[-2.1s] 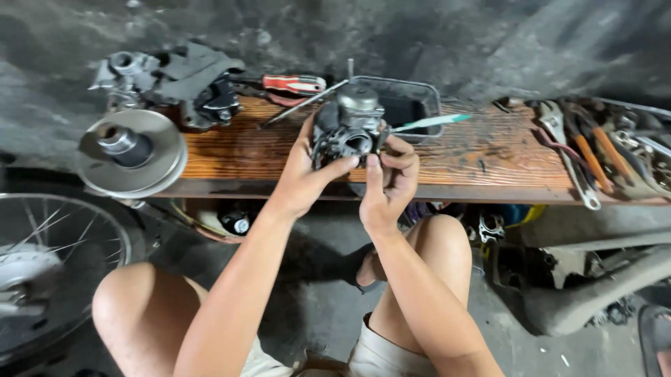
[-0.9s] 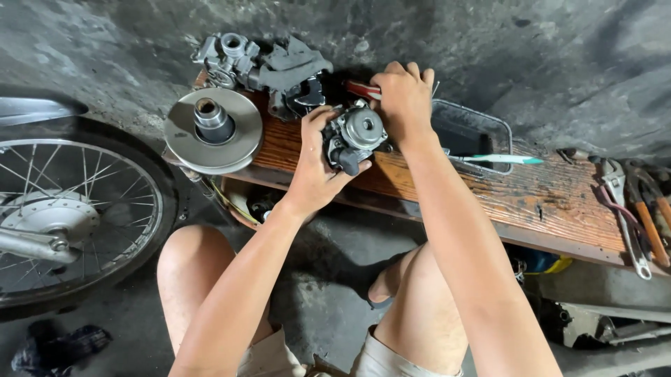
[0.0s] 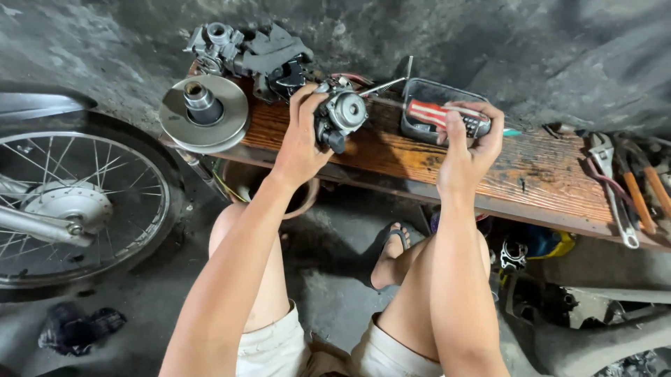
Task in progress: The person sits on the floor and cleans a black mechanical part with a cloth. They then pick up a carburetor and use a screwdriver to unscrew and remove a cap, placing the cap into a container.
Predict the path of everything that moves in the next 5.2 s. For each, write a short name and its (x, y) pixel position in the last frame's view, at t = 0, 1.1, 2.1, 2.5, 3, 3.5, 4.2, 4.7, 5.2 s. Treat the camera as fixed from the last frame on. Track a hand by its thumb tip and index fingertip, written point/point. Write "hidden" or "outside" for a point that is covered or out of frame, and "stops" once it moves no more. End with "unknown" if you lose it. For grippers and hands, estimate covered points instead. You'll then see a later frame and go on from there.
silver carburetor: (338, 115) (354, 115) stops
flag-patterned screwdriver: (435, 114) (440, 141) (440, 133) (440, 133) (444, 132) stops
round metal carburetor cap: (350, 109) (365, 115) stops
left hand: (346, 133)/(327, 94) (371, 136)/(354, 92) stops
right hand: (454, 110)/(470, 106) (452, 138)/(465, 141) (459, 131)/(465, 132) (452, 151)/(458, 134) (464, 137)/(486, 114) (469, 131)/(472, 115) (454, 144)/(472, 121) (472, 137)/(468, 115) (466, 137)/(486, 108)

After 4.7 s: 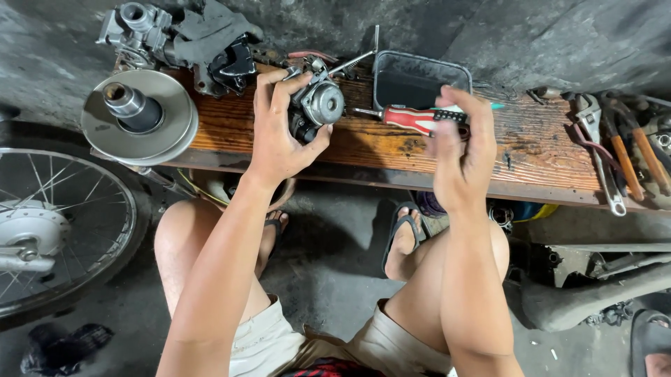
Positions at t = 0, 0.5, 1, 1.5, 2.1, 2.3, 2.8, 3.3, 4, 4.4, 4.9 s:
right hand: (447, 126)/(442, 98) (440, 127)/(462, 88) (438, 142)/(455, 100) (443, 124)/(453, 94) (431, 134)/(456, 88) (445, 135)/(462, 88) (436, 128)/(450, 91) (446, 127)/(457, 92) (437, 140)/(446, 101) (429, 139)/(452, 96) (436, 125)/(446, 101)

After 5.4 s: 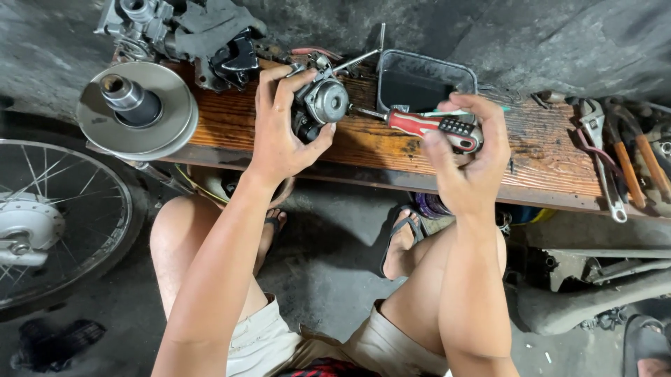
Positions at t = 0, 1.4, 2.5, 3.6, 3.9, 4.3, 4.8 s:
flag-patterned screwdriver: (423, 125) (425, 120) (441, 104) (408, 122) (402, 122) (403, 119) (390, 112)
left hand: (332, 124)/(312, 75) (332, 124)/(312, 75) (331, 125)/(312, 76) (332, 129)/(324, 76) stops
right hand: (439, 127)/(452, 102) (443, 126)/(453, 109) (455, 114)/(467, 100) (431, 134)/(444, 117) (425, 135)/(439, 117) (420, 128)/(446, 107) (404, 109)/(422, 96)

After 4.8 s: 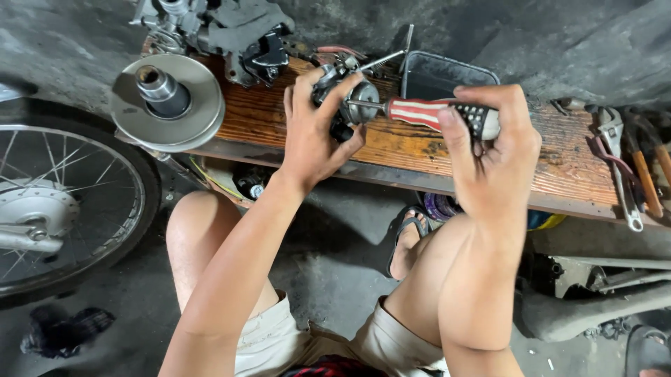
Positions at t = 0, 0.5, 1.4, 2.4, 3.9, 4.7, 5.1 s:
silver carburetor: (343, 99) (343, 97) (343, 97) (345, 96) (388, 103) stops
flag-patterned screwdriver: (429, 113) (428, 116) (429, 112) (433, 117) (488, 136) (494, 130) (491, 138)
round metal carburetor cap: (363, 102) (363, 102) (363, 102) (363, 100) (413, 107) stops
left hand: (363, 127)/(357, 77) (363, 127)/(359, 79) (361, 128)/(358, 78) (362, 129)/(357, 78) (405, 133)/(409, 91) (405, 141)/(408, 92) (404, 142)/(410, 94)
right hand: (445, 110)/(461, 98) (452, 131)/(476, 66) (441, 135)/(475, 71) (440, 130)/(495, 65) (530, 131)/(544, 107) (512, 146)/(533, 108) (505, 146)/(540, 110)

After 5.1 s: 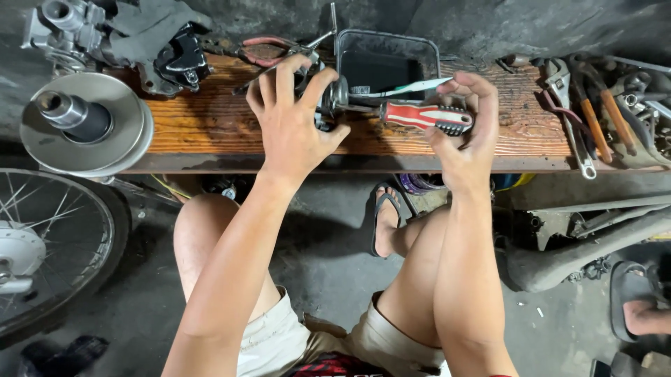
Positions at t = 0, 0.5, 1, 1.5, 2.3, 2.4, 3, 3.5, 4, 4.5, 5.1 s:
silver carburetor: (317, 92) (307, 90) (306, 90) (300, 86) (293, 83) (294, 83) (295, 82) (295, 83) (293, 81) (295, 85) (298, 83)
flag-patterned screwdriver: (415, 115) (409, 100) (409, 100) (399, 93) (390, 92) (389, 92) (385, 94) (385, 94) (387, 94) (397, 98) (400, 97)
round metal carburetor cap: (340, 94) (327, 93) (327, 94) (318, 85) (312, 83) (313, 83) (315, 82) (316, 84) (311, 82) (317, 90) (319, 88)
left hand: (342, 129)/(333, 80) (333, 121)/(321, 80) (330, 121)/(321, 80) (325, 114)/(312, 69) (318, 112)/(306, 65) (317, 111)/(305, 65) (319, 110)/(305, 62) (331, 105)/(313, 49) (318, 107)/(307, 68) (322, 114)/(316, 74) (321, 112)/(316, 72)
right hand: (429, 122)/(457, 79) (443, 97)/(448, 74) (436, 101)/(446, 72) (421, 97)/(432, 64) (416, 91)/(424, 66) (415, 94)/(423, 66) (416, 88)/(416, 75) (415, 89)/(415, 76) (418, 92)/(421, 73) (412, 101)/(425, 64) (423, 105)/(432, 65)

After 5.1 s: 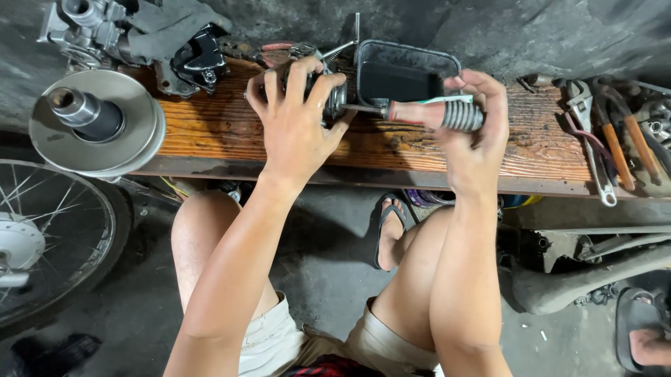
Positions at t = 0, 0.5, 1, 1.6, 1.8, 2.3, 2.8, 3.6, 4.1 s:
silver carburetor: (318, 92) (316, 91) (315, 90) (314, 91) (312, 89) (309, 87) (307, 87) (297, 86) (300, 87)
flag-patterned screwdriver: (424, 113) (419, 113) (421, 113) (416, 98) (418, 98) (432, 108) (390, 170) (365, 184) (393, 166)
round metal carburetor cap: (339, 98) (337, 97) (335, 97) (333, 95) (331, 92) (327, 89) (326, 88) (336, 81) (389, 64)
metal coil spring: hidden hidden hidden hidden hidden hidden hidden (322, 85) (352, 77)
left hand: (338, 123)/(338, 83) (339, 121)/(336, 82) (342, 116)/(335, 80) (349, 106)/(333, 76) (348, 102)/(328, 75) (346, 102)/(322, 72) (343, 104)/(318, 68) (334, 108)/(312, 64) (332, 95)/(311, 65)
right hand: (447, 123)/(460, 83) (434, 118)/(452, 86) (446, 109)/(454, 87) (440, 98)/(445, 89) (442, 97)/(447, 89) (456, 100)/(470, 89) (386, 141)/(379, 95) (333, 134)/(340, 74) (384, 107)/(404, 53)

